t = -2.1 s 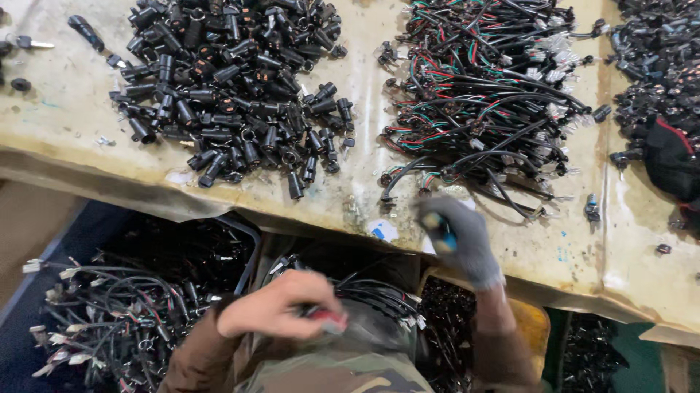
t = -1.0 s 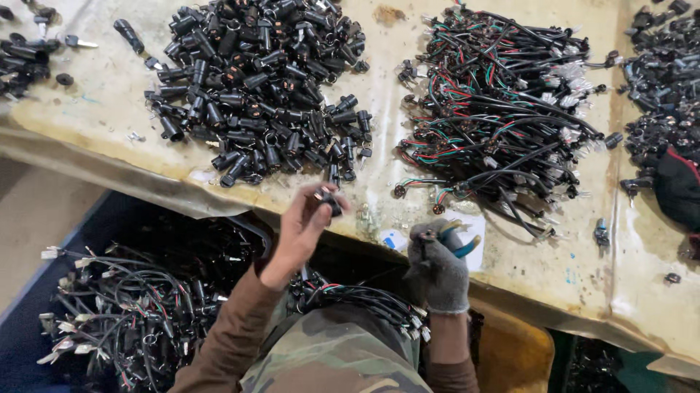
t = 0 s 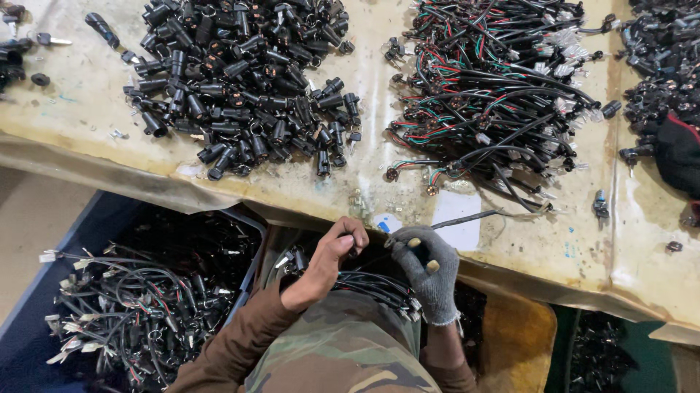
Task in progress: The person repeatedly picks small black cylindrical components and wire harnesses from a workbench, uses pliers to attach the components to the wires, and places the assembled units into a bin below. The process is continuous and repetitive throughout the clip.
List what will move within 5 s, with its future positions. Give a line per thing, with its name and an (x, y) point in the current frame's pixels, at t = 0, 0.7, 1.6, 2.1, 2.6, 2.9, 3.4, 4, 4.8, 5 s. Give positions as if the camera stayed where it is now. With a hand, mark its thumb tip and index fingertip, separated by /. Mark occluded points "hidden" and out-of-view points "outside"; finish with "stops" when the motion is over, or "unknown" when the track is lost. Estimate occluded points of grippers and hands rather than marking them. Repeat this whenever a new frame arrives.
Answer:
blue-handled pliers: (422, 254) (393, 276) (474, 284) (438, 189) (381, 184) (393, 196) (440, 196) (406, 276) (472, 299) (441, 277)
black lock cylinder: (350, 250) (366, 276) (382, 303) (317, 298) hidden hidden hidden hidden hidden hidden
black wire harness: (459, 221) (411, 189) (394, 226) (381, 345) hidden hidden hidden hidden hidden hidden
black lock cylinder: (323, 163) (323, 163) (323, 163) (323, 163) (316, 159) (329, 159) (357, 215) (365, 274) (379, 311) (371, 303)
black wire harness: hidden hidden hidden hidden (452, 171) (450, 180) (411, 212) (391, 214) (394, 237) (392, 226)
left hand: (349, 239)/(358, 241) (368, 289)/(358, 274) (392, 317)/(390, 293) (316, 320)/(345, 310) (338, 176)/(318, 149) (340, 169)/(329, 151) (346, 199)/(369, 213) (378, 295)/(381, 274) (397, 325)/(402, 307) (381, 319)/(384, 301)
right hand: (399, 247)/(399, 240) (393, 286)/(381, 260) (476, 293)/(446, 289) (409, 193)/(417, 182) (381, 193)/(385, 176) (395, 204)/(396, 184) (428, 187)/(435, 179) (397, 282)/(390, 262) (463, 307)/(436, 308) (426, 296)/(416, 295)

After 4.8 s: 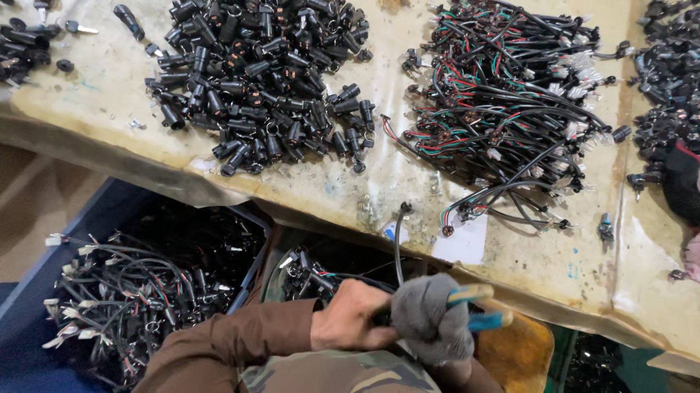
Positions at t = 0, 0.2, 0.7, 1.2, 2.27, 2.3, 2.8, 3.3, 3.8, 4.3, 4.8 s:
blue-handled pliers: (472, 308) (443, 286) (382, 125) (385, 209) (403, 277) (402, 275) (474, 290) (467, 310) (436, 241) (412, 201) (415, 203)
black wire harness: (397, 246) (395, 235) (368, 299) hidden hidden hidden hidden hidden hidden hidden hidden
black lock cylinder: hidden hidden (338, 106) (344, 93) (368, 277) (368, 278) (385, 313) (376, 304) hidden hidden hidden
black wire harness: hidden hidden hidden (402, 145) (372, 211) (370, 210) (384, 240) (378, 243) (370, 307) hidden hidden
black lock cylinder: hidden hidden hidden hidden hidden hidden (344, 145) (344, 145) (344, 145) (363, 168) (369, 225)
left hand: (397, 333)/(402, 316) (381, 328)/(385, 309) (320, 315)/(350, 280) (373, 112)/(369, 99) (374, 292)/(374, 273) (372, 295)/(371, 276) (394, 327)/(394, 308) (378, 323)/(376, 304) (337, 283)/(347, 259) (365, 177)/(358, 158) (383, 249)/(385, 225)
right hand: (463, 315)/(437, 317) (428, 304)/(417, 303) (372, 122)/(389, 113) (392, 221)/(394, 194) (389, 289)/(387, 269) (388, 294)/(385, 271) (489, 307)/(454, 301) (437, 311)/(433, 305) (441, 235)/(434, 227) (401, 207)/(416, 199) (410, 204)/(422, 199)

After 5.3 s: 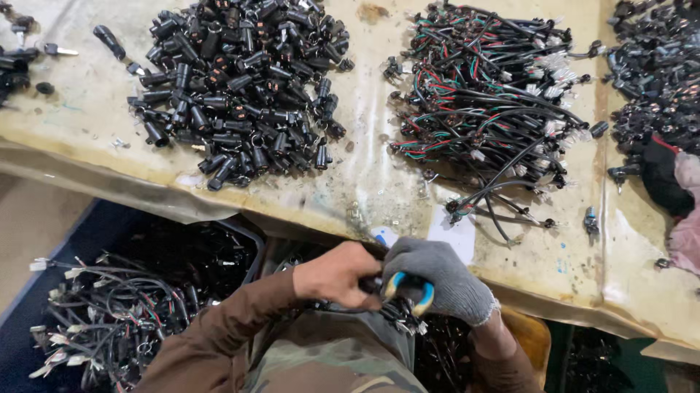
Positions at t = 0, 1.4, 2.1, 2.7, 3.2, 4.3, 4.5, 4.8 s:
blue-handled pliers: (408, 289) (517, 289) (503, 289) (479, 194) (522, 169) (416, 218) (441, 255) (493, 294)
black lock cylinder: (371, 284) (387, 292) (396, 311) (319, 297) hidden hidden hidden hidden
black wire harness: (383, 247) (406, 278) (408, 287) (369, 321) (360, 296) hidden hidden hidden
black lock cylinder: hidden hidden hidden hidden hidden (382, 234) (381, 245) (385, 254)
black wire harness: hidden hidden hidden (512, 187) (478, 195) (472, 202) (456, 213) (482, 204)
left hand: (378, 305)/(385, 285) (400, 302)/(401, 287) (405, 324)/(402, 306) (327, 332)/(337, 326) (338, 239)/(359, 228) (371, 231)/(391, 239) (377, 243)/(385, 251) (395, 275)/(398, 254)
right hand: (401, 294)/(393, 276) (542, 304)/(491, 302) (518, 296)/(482, 306) (457, 193)/(459, 196) (512, 159)/(505, 155) (406, 223)/(415, 214) (414, 251)/(420, 245) (436, 276)/(456, 266)

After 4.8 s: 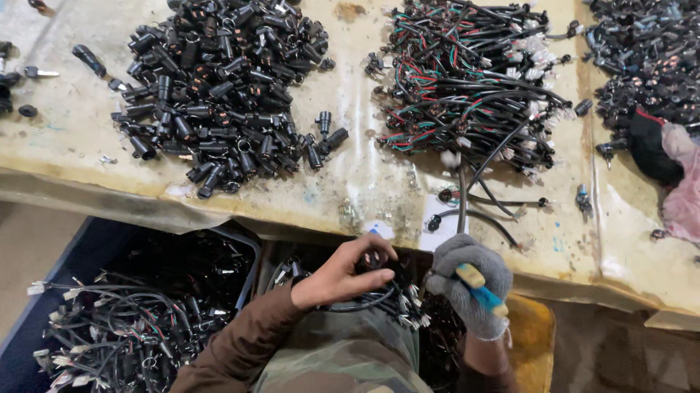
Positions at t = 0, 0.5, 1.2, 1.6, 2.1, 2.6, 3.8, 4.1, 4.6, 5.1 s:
blue-handled pliers: (479, 290) (393, 283) (445, 329) (455, 213) (495, 180) (492, 183) (490, 236) (600, 200) (374, 207) (375, 201)
black lock cylinder: (373, 260) (356, 293) (382, 337) hidden hidden hidden hidden hidden hidden hidden
black wire harness: (462, 202) (388, 226) (417, 263) (379, 312) (376, 311) (376, 311) hidden hidden hidden hidden
black lock cylinder: (334, 140) (334, 140) (334, 140) (334, 140) (334, 140) (334, 140) (334, 140) (334, 140) (348, 134) (358, 181)
black wire harness: hidden hidden hidden hidden (549, 138) (544, 142) (481, 183) (537, 186) (397, 153) (397, 136)
black wire harness: (498, 203) (498, 203) (498, 203) (533, 214) hidden hidden (453, 228) (461, 227) (460, 216) (460, 216)
left hand: (384, 281)/(386, 259) (371, 310)/(361, 294) (396, 359)/(396, 339) (341, 338)/(363, 314) (333, 335)/(351, 303) (333, 334)/(349, 303) (420, 230)/(426, 218) (409, 233)/(412, 220) (343, 142)/(342, 134) (356, 195)/(359, 178)
right hand: (422, 278)/(440, 266) (368, 286)/(383, 271) (480, 355)/(422, 345) (461, 214)/(459, 204) (492, 173)/(502, 167) (474, 185)/(493, 170) (458, 227)/(468, 226) (570, 172)/(590, 169) (364, 209)/(370, 197) (374, 201)/(371, 185)

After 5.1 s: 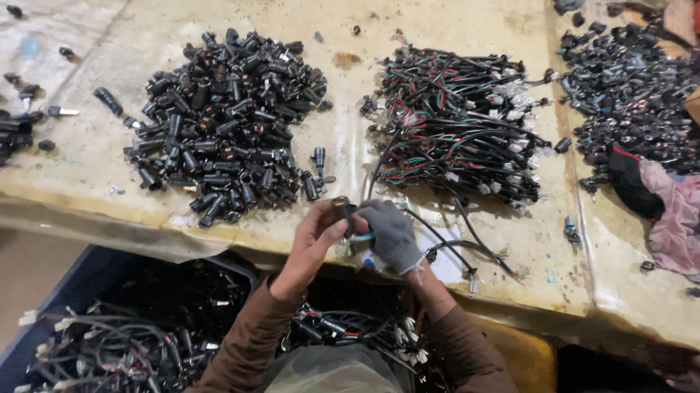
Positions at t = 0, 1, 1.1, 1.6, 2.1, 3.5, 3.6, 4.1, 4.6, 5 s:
blue-handled pliers: (361, 227) (416, 287) (386, 301) (460, 318) (463, 331) (462, 311) (461, 308) (410, 248) (374, 242) (388, 217)
black lock cylinder: (342, 207) (356, 285) (349, 300) (361, 335) (365, 353) (359, 331) (359, 331) (322, 276) (314, 243) (289, 294)
black wire harness: (380, 166) (369, 224) (369, 231) (376, 270) (379, 282) (370, 270) (368, 267) (339, 222) (360, 216) (360, 290)
black wire harness: (437, 234) (437, 234) (437, 234) (437, 234) (437, 234) (437, 234) (437, 234) (444, 248) (443, 233) hidden
left hand: (341, 221)/(344, 205) (372, 307)/(372, 289) (366, 324)/(367, 306) (375, 349)/(370, 330) (378, 371)/(385, 339) (374, 337)/(377, 308) (375, 344)/(375, 312) (339, 276)/(334, 251) (330, 236)/(338, 227) (296, 323)/(319, 319)
right hand: (360, 227)/(356, 211) (378, 282)/(391, 265) (368, 309)/(369, 291) (459, 337)/(434, 320) (476, 349)/(438, 345) (464, 320)/(428, 323) (456, 320)/(428, 332) (389, 234)/(397, 231) (376, 250)/(370, 230) (375, 226)/(381, 209)

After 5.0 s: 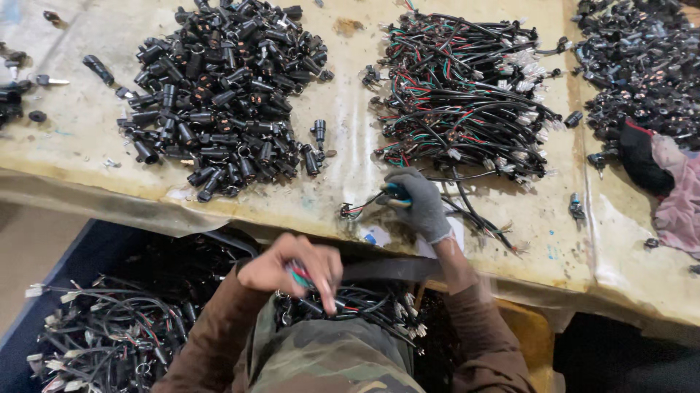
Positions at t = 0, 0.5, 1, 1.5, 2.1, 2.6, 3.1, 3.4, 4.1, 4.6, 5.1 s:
blue-handled pliers: (395, 194) (380, 217) (366, 212) (371, 216) (392, 275) (451, 290) (434, 265) (384, 168) (394, 192) (375, 219) (387, 202)
black lock cylinder: (295, 271) (315, 316) hidden hidden hidden hidden hidden hidden hidden hidden hidden
black wire harness: (366, 267) (362, 322) hidden hidden hidden hidden hidden hidden hidden hidden hidden
black lock cylinder: (319, 130) (319, 130) (328, 133) (328, 216) (347, 289) (368, 319) (356, 306) hidden hidden hidden hidden
black wire harness: (370, 202) (413, 189) (421, 175) (411, 188) (368, 218) (379, 243) (380, 230) (368, 321) hidden hidden hidden
black lock cylinder: hidden hidden hidden (304, 165) (304, 165) (304, 165) (304, 165) (304, 165) (307, 162) (313, 193) (345, 236)
left hand: (302, 299)/(325, 295) (319, 305)/(336, 280) (344, 141)/(334, 121) (353, 229)/(364, 204) (363, 299)/(358, 281) (381, 333)/(377, 312) (369, 327)/(366, 305) (325, 342)/(341, 317) (326, 173)/(306, 151) (320, 202)/(312, 185) (340, 241)/(351, 245)
right hand: (381, 203)/(388, 186) (365, 212)/(371, 202) (370, 219)/(371, 194) (374, 220)/(375, 203) (361, 285)/(363, 277) (474, 301)/(435, 298) (417, 271)/(406, 282) (400, 168)/(366, 151) (390, 198)/(394, 180) (382, 220)/(382, 211) (382, 210)/(393, 191)

